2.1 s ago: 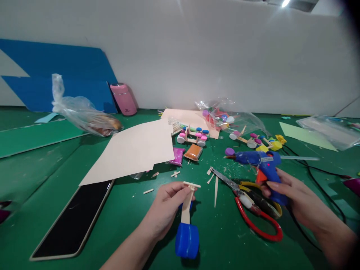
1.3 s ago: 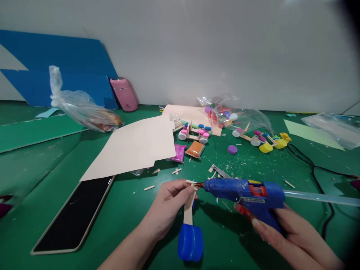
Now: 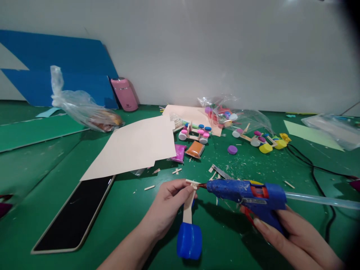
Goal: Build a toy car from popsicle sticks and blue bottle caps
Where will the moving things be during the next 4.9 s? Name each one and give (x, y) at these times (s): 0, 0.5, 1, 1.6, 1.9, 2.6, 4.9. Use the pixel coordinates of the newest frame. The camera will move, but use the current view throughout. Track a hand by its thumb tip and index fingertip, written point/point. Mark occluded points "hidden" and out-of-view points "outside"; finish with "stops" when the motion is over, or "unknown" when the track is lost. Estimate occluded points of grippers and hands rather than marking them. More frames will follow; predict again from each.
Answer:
blue hot glue gun: (258, 199) (255, 197) (254, 197) (253, 197) (253, 197) (254, 197) (264, 164)
right hand: (254, 224)/(243, 210) (252, 223)/(244, 210) (250, 221)/(239, 208) (250, 223)/(239, 204) (251, 223)/(240, 207) (251, 223)/(240, 207) (268, 173)/(268, 172)

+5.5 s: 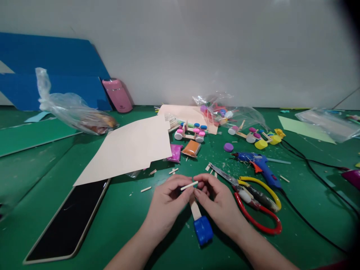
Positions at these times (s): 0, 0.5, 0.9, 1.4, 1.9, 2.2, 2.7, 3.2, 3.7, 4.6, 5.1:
right hand: (195, 189)/(193, 182) (197, 191)/(194, 188) (197, 191)/(193, 190) (198, 191)/(194, 191) (200, 188)/(195, 189) (241, 168)/(237, 172) (199, 192)/(195, 189) stops

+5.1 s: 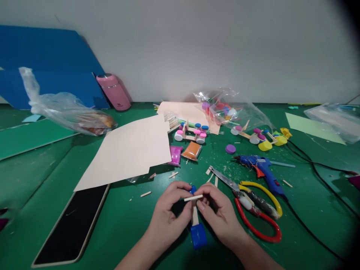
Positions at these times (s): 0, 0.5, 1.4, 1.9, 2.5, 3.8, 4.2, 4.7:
popsicle-stick toy car with blue bottle-cap wheels: (195, 217) (193, 217) (187, 228) (189, 225) (187, 210) (186, 200) stops
cream paper sheets: (130, 150) (130, 150) (130, 150) (130, 150) (130, 150) (130, 148) (124, 146) (119, 137)
left hand: (190, 201)/(197, 200) (185, 208)/(195, 190) (156, 207)/(159, 200) (152, 209)/(153, 201) (153, 207)/(156, 203) (140, 171)/(140, 154) (130, 165)/(137, 152) (124, 150)/(129, 141)
right hand: (198, 201)/(194, 200) (211, 190)/(208, 183) (203, 226)/(204, 214) (200, 247)/(196, 225) (202, 222)/(196, 205) (201, 212)/(197, 189) (201, 212)/(199, 189) (200, 217)/(199, 191)

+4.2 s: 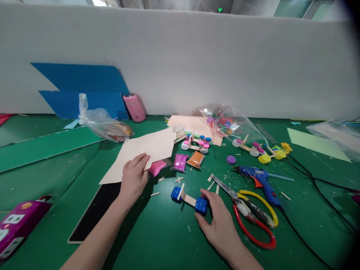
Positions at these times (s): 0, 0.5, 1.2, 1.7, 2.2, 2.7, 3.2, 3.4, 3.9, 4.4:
popsicle-stick toy car with blue bottle-cap wheels: (190, 200) (189, 200) (189, 200) (191, 200) (192, 203) (192, 205) (194, 209) stops
cream paper sheets: (141, 152) (138, 145) (143, 149) stops
scissors with red and yellow handles: (244, 207) (244, 207) (242, 204) (244, 205) (244, 199) stops
short flat popsicle-stick piece: (210, 178) (210, 178) (210, 178) (210, 178) (210, 178) (210, 178) (208, 177) (207, 177) (205, 176) (203, 171)
left hand: (145, 167)/(151, 157) (142, 155)/(146, 148) (154, 181)/(154, 169) (176, 200)/(182, 188) (177, 207)/(183, 195) (176, 208)/(184, 197) (180, 212)/(187, 201) (176, 216)/(185, 199) (166, 215)/(173, 205) (166, 209)/(171, 200)
right hand: (201, 214)/(200, 192) (201, 217)/(200, 193) (243, 208)/(242, 194) (249, 216)/(241, 197) (248, 208)/(245, 193) (217, 180)/(212, 177) (211, 177)/(212, 178) (211, 177)/(210, 178) (209, 177)/(207, 177) (205, 172)/(202, 173)

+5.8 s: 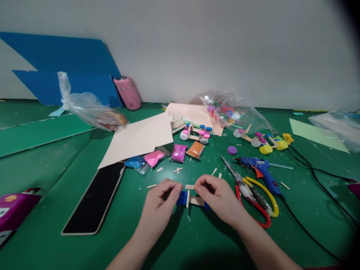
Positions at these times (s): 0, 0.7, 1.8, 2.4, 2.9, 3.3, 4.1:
short flat popsicle-stick piece: (190, 187) (190, 188) (191, 189) (192, 188) (190, 188) (191, 188) (183, 186)
left hand: (182, 186)/(183, 194) (188, 185)/(187, 195) (187, 190)/(191, 197) (188, 191)/(192, 194) (187, 189)/(187, 195) (186, 188)/(184, 194) (177, 191)/(177, 197)
right hand: (196, 187)/(198, 194) (195, 187)/(198, 196) (195, 189)/(197, 197) (197, 187)/(197, 196) (196, 187)/(196, 196) (201, 182)/(199, 192) (250, 197)/(248, 187)

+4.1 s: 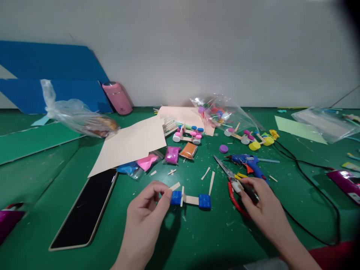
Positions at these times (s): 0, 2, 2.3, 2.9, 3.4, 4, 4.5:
short flat popsicle-stick piece: (175, 187) (201, 165) (194, 166) (200, 182) (195, 176) (195, 178) (199, 182)
left hand: (170, 192)/(170, 198) (201, 165)/(202, 170) (195, 164)/(198, 167) (200, 179)/(204, 191) (197, 179)/(198, 182) (189, 176)/(193, 180) (199, 182)/(202, 183)

